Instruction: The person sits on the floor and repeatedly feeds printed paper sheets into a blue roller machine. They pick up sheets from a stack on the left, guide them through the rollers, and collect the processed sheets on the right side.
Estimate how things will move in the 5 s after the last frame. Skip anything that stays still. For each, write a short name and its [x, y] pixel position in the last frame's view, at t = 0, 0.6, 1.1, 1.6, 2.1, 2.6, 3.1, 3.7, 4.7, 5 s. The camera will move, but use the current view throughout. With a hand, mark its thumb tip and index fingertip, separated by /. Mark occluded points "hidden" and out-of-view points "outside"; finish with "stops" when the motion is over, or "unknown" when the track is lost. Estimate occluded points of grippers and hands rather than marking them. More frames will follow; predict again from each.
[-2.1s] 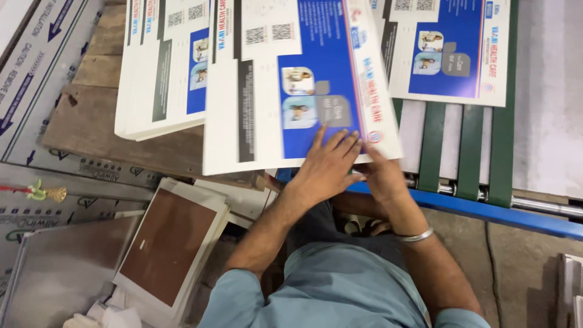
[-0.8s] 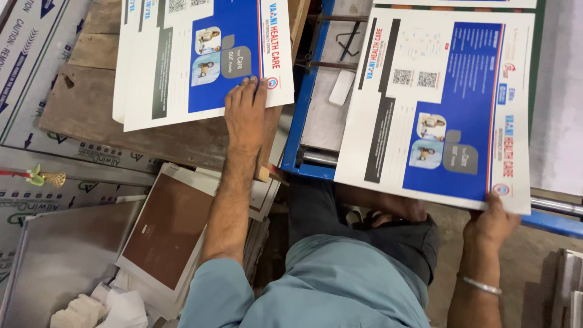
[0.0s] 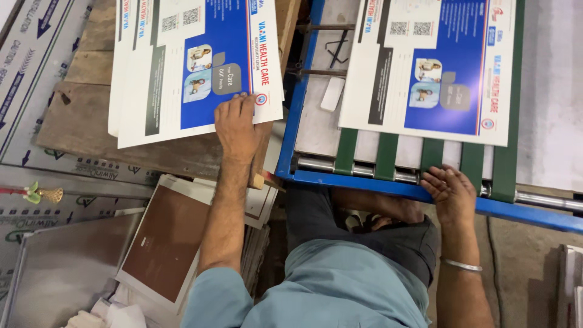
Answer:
printed health care sheet: [200, 55] [234, 62] [395, 60] [421, 116] [413, 89] [392, 56] [392, 56] hidden hidden hidden
printed health care sheet: hidden [138, 61] [138, 61] [193, 52] [186, 52] [170, 73] [241, 65] [424, 62] [421, 99] [422, 76]
printed health care sheet: hidden hidden hidden hidden hidden hidden [126, 81] [178, 69] stops
left hand: [267, 111]/[253, 96] [290, 122]/[288, 100] [270, 116]/[256, 90] [250, 107]/[246, 96] [259, 105]/[248, 95] [246, 116]/[243, 98] [323, 133]/[320, 110] [244, 97]/[242, 81] [256, 104]/[240, 85] [259, 104]/[244, 87]
right hand: [450, 170]/[443, 165] [373, 153]/[362, 142] [468, 139]/[483, 125] [481, 206]/[494, 193] [481, 162]/[493, 155] [464, 157]/[458, 152] [358, 148]/[347, 135] [484, 137]/[496, 124] [476, 180]/[489, 171] [478, 150]/[487, 141]

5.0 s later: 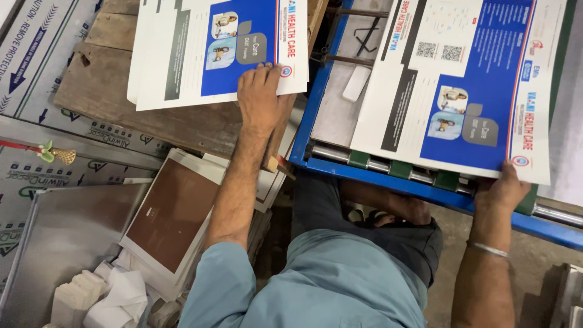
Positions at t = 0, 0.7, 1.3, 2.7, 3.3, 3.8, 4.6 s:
printed health care sheet: [460, 77] [470, 38] hidden hidden hidden hidden hidden
printed health care sheet: [223, 38] [255, 46] [444, 66] [447, 81] [460, 38] stops
printed health care sheet: hidden [154, 48] [154, 48] [220, 43] [213, 43] [383, 49] [460, 104]
printed health care sheet: hidden hidden hidden hidden [286, 57] [286, 57] [228, 45]
left hand: [292, 88]/[280, 68] [315, 91]/[319, 69] [369, 176]/[377, 150] [281, 95]/[274, 80] [252, 70]/[251, 60] [366, 136]/[365, 97] [290, 85]/[281, 67]
right hand: [508, 160]/[518, 153] [423, 144]/[413, 133] [506, 151]/[524, 141] [508, 167]/[518, 161] [475, 151]/[469, 149] [444, 130]/[451, 115] [502, 198]/[514, 192]

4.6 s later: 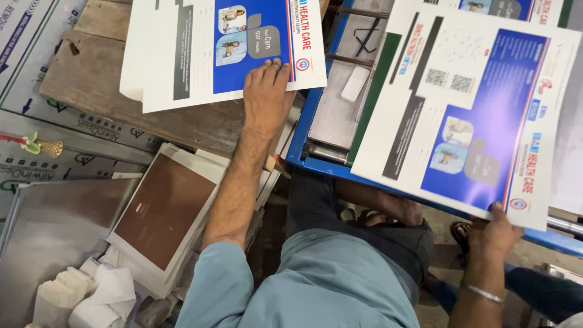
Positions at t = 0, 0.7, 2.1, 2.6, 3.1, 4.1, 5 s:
printed health care sheet: [465, 109] [458, 95] hidden [496, 4] [496, 4] hidden hidden
printed health care sheet: [232, 38] [235, 36] [446, 70] [454, 103] [455, 127] [514, 35] [514, 35]
printed health care sheet: hidden hidden [213, 34] [207, 36] [209, 24] [211, 29] [457, 80]
left hand: [295, 83]/[286, 64] [296, 83]/[288, 67] [310, 84]/[297, 46] [283, 79]/[280, 59] [277, 80]/[271, 58] [268, 92]/[268, 67] [284, 76]/[275, 48]
right hand: [498, 204]/[510, 198] [493, 180]/[504, 176] [504, 161]/[516, 145] [503, 194]/[520, 189] [489, 220]/[502, 209] [480, 173]/[475, 167] [518, 161]/[529, 153]

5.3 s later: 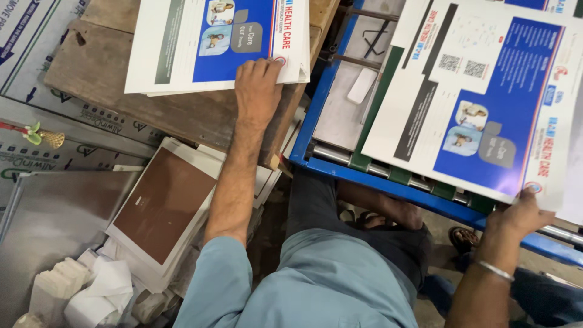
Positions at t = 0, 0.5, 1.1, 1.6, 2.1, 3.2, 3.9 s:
printed health care sheet: [474, 96] [454, 124] [469, 89] [484, 58] [484, 58] [484, 58] hidden
printed health care sheet: [217, 32] [215, 34] [217, 33] [217, 38] [321, 56] [453, 127] [461, 79]
printed health care sheet: hidden hidden hidden hidden [181, 38] [219, 32] [217, 32]
left hand: [281, 76]/[281, 62] [285, 81]/[275, 57] [287, 85]/[276, 60] [268, 90]/[271, 61] [381, 179]/[384, 135] [276, 74]/[278, 58] [277, 75]/[280, 61]
right hand: [530, 186]/[543, 178] [497, 225]/[510, 215] [507, 176]/[512, 167] [468, 176]/[460, 171] [403, 145]/[401, 128] [496, 225]/[506, 215] [503, 172]/[501, 163]

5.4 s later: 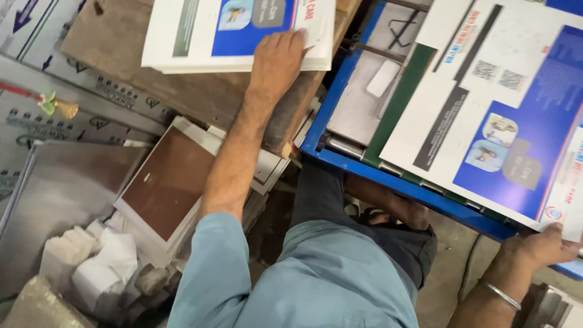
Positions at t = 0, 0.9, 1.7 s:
printed health care sheet: [496, 105] [487, 105] [521, 53]
printed health care sheet: [237, 23] [246, 8] outside
left hand: [304, 48]/[302, 32] [303, 62]/[302, 50] [288, 37]/[288, 21]
right hand: [560, 220]/[574, 213] [536, 211]/[545, 205] [485, 174]/[479, 164]

